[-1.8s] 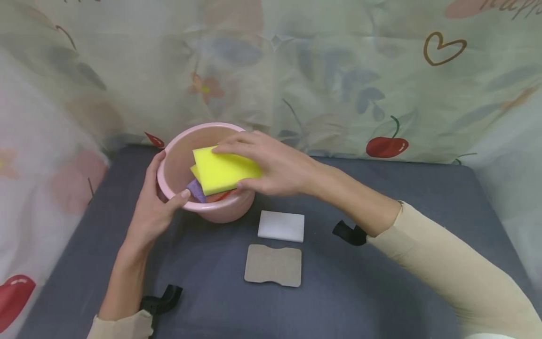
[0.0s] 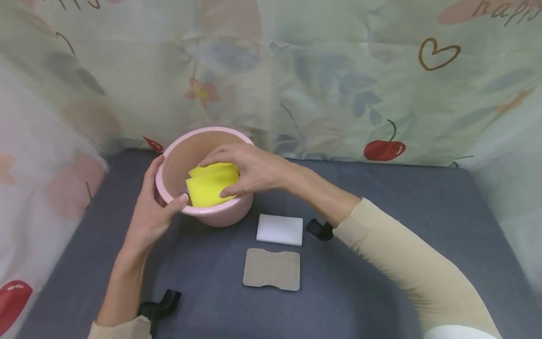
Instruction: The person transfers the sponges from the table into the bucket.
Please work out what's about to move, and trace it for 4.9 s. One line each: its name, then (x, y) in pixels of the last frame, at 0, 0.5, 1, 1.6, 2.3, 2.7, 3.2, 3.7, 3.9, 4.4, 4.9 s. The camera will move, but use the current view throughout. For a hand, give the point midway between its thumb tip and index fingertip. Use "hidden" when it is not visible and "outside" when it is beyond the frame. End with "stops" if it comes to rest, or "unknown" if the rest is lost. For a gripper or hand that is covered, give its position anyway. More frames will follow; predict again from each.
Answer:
white rectangular sponge: (279, 230) (279, 230) (279, 230) (279, 230) (279, 230) (279, 230) (279, 228) (280, 226) (281, 224) (283, 215) (278, 206)
right hand: (213, 181) (232, 178) (255, 183) (276, 195) (287, 214) (286, 224) (280, 229) (281, 228) (283, 227) (285, 220) (282, 212)

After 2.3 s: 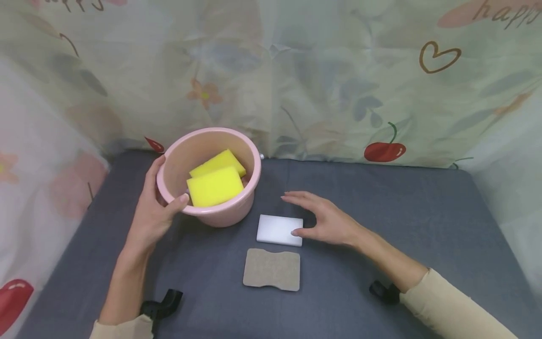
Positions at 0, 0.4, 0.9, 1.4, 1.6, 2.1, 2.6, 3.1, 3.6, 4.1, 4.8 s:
white rectangular sponge: (279, 230) (279, 230) (280, 229) (281, 227) (282, 226) (284, 217) (279, 208) (264, 194) (246, 174) (228, 161) (208, 155)
right hand: (287, 214) (286, 225) (281, 230) (282, 228) (284, 227) (286, 221) (282, 213) (269, 197) (252, 177) (232, 161) (212, 154)

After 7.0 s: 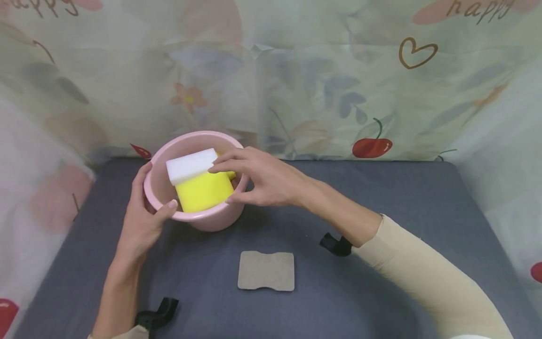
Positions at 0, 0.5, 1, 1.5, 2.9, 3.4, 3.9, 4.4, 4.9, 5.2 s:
gray-topped contoured sponge: (266, 270) (266, 270) (266, 270) (266, 270) (264, 273) (260, 271) (251, 262) (241, 240) (233, 207) (225, 186)
right hand: (221, 185) (239, 208) (253, 233) (262, 250) (261, 277) (258, 276) (251, 269) (241, 247) (233, 214) (226, 193)

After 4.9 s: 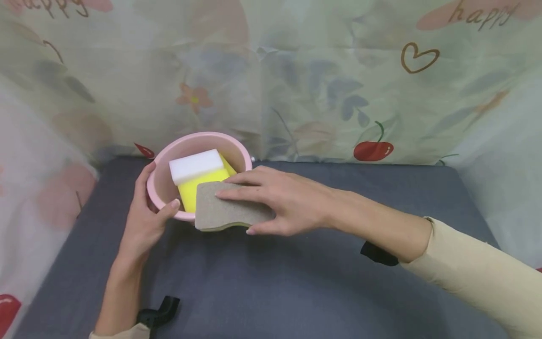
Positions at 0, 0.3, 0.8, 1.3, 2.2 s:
gray-topped contoured sponge: (235, 205) (227, 185) (214, 163) (199, 152) (197, 159)
right hand: (234, 213) (228, 192) (216, 168) (203, 158) (199, 162)

